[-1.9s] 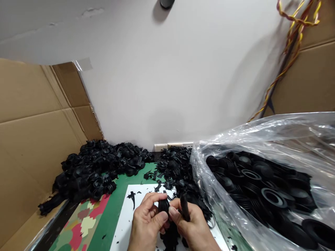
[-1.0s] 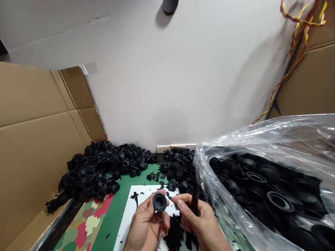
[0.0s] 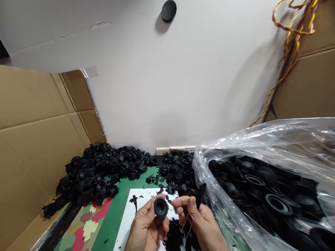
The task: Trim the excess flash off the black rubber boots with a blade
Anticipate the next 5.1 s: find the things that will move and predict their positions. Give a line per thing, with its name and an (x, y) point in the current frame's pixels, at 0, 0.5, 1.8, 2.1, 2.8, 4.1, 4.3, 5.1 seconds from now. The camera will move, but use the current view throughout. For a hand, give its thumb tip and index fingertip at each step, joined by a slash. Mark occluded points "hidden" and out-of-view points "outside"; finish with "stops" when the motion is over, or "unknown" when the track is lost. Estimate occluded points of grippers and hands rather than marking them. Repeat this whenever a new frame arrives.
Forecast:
black ribbed rubber boot: (161, 208) (161, 208) (170, 212) (172, 214) (171, 216) (172, 217) (171, 217) (172, 213)
black-handled trimming tool: (196, 204) (199, 202) (191, 207) (191, 207) (194, 209) (193, 214) (197, 211) (197, 203)
left hand: (158, 202)/(163, 196) (159, 203)/(163, 197) (168, 207)/(163, 210) (162, 214)/(171, 213) (162, 215)/(169, 226) (163, 218)/(171, 228) (162, 215)/(170, 227) (164, 211)/(169, 220)
right hand: (188, 195)/(173, 205) (191, 197)/(173, 212) (173, 206)/(172, 200) (175, 206)/(173, 201) (172, 213)/(174, 205) (171, 214)/(172, 211) (172, 214)/(174, 208) (175, 206)/(178, 204)

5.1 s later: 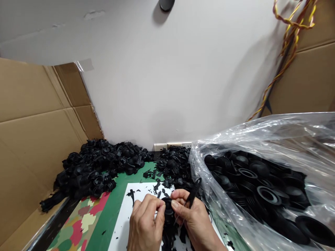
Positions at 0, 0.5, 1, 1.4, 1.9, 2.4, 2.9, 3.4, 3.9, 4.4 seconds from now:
black-handled trimming tool: (191, 196) (187, 205) (190, 197) (188, 197) (187, 198) (186, 198) (189, 199) (191, 198) stops
left hand: (159, 204)/(165, 212) (159, 209)/(166, 220) (161, 202)/(161, 214) (154, 195)/(152, 213) (161, 197)/(157, 201) (159, 201)/(161, 204) (159, 203)/(167, 207) (161, 206)/(169, 217) (159, 202)/(164, 214) (160, 205)/(168, 215)
right hand: (170, 199)/(173, 197) (168, 207)/(167, 205) (169, 200)/(171, 197) (168, 200)/(170, 198) (167, 198)/(168, 196) (168, 197)/(168, 195) (171, 198)/(173, 195) (169, 200)/(173, 197) (171, 198)/(172, 194) (169, 201)/(172, 197)

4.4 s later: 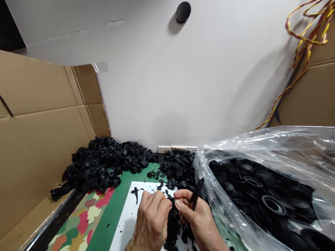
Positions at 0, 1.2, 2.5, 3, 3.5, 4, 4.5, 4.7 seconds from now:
black ribbed rubber boot: (173, 204) (171, 202) (167, 203) (166, 202) (170, 206) (168, 205) (171, 206) (171, 204)
black-handled trimming tool: (195, 197) (194, 195) (188, 197) (189, 199) (190, 198) (190, 197) stops
left hand: (165, 202)/(172, 212) (153, 188)/(155, 207) (166, 198)/(163, 199) (168, 203)/(169, 199) (170, 208)/(170, 199) (169, 204)/(170, 201) (171, 204)/(171, 199) (169, 200)/(169, 196)
right hand: (174, 198)/(176, 196) (174, 195)/(175, 193) (170, 197)/(170, 197) (170, 198)/(170, 200) stops

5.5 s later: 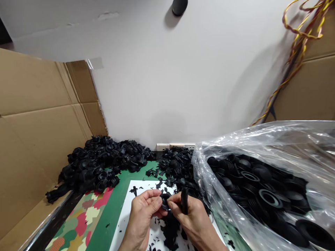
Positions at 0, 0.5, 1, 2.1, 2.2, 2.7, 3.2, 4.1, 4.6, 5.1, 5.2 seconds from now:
black ribbed rubber boot: (164, 202) (161, 201) (162, 196) (166, 202) (169, 202) (168, 201) (167, 201) (164, 205) (165, 206) (164, 208) (167, 209)
black-handled trimming tool: (184, 202) (167, 202) (200, 190) (182, 198) (184, 197) (187, 190) (187, 191) (198, 193) (199, 203) (197, 223) (199, 220)
left hand: (163, 196)/(160, 193) (168, 200)/(159, 196) (160, 191)/(156, 192) (169, 214)/(167, 191) (171, 212)/(167, 192) (170, 202)/(168, 192) (169, 206)/(166, 194) (165, 209)/(166, 202) (167, 209)/(168, 204) (169, 211)/(169, 207) (168, 212)/(169, 209)
right hand: (172, 201)/(169, 209) (171, 205)/(167, 209) (178, 189)/(179, 196) (170, 198)/(173, 212) (170, 198)/(173, 212) (174, 191)/(176, 209) (174, 192)/(176, 208) (184, 194)/(182, 198) (174, 205)/(175, 203) (173, 210)/(171, 212) (179, 202)/(176, 204)

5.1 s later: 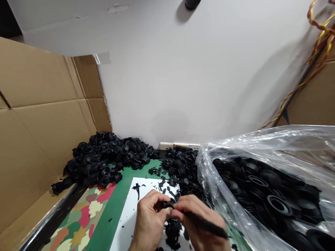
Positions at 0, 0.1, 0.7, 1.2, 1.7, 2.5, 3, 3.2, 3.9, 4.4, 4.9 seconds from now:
black ribbed rubber boot: (167, 206) (171, 207) (163, 196) (168, 199) (169, 198) (167, 199) (163, 200) (162, 200) (165, 202) stops
black-handled trimming tool: (202, 222) (205, 220) (193, 189) (188, 196) (191, 192) (188, 193) (197, 197) (209, 197) (203, 198) (213, 190) (198, 190)
left hand: (172, 209)/(172, 205) (172, 210)/(173, 206) (168, 197)/(165, 193) (175, 205)/(169, 187) (171, 206)/(169, 192) (166, 201)/(169, 194) (165, 197)/(167, 197) (163, 198)/(167, 199) (165, 200)/(170, 203) (169, 201)/(172, 203) (166, 201)/(170, 199)
right hand: (177, 208)/(175, 210) (184, 201)/(181, 202) (179, 195)/(178, 196) (172, 200)/(173, 206) (176, 196)/(178, 203) (175, 196)/(177, 205) (182, 196)/(175, 194) (187, 196)/(181, 188) (180, 197)/(179, 198) (192, 183)/(191, 188) (180, 189)/(184, 207)

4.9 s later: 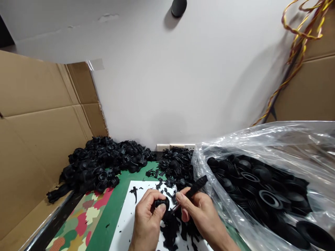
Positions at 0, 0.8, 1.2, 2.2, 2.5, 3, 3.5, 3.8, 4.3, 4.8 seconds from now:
black-handled trimming tool: (193, 190) (200, 190) (199, 199) (205, 189) (182, 196) (184, 197) (186, 196) (184, 191) (179, 193) (269, 166)
left hand: (163, 204)/(166, 201) (162, 202)/(163, 203) (162, 203)/(165, 205) (165, 207)/(169, 201) (168, 206)/(169, 197) (167, 208)/(166, 197) (164, 207)/(164, 202) (163, 205)/(163, 198) (168, 210)/(170, 199) (167, 199)/(172, 203)
right hand: (175, 191)/(180, 208) (180, 189)/(180, 196) (177, 199)/(177, 200) (186, 187)/(185, 193) (168, 201)/(170, 209) (169, 202)/(173, 213) (170, 198)/(175, 210) (171, 191)/(176, 207) (167, 195)/(167, 201) (256, 169)/(256, 167)

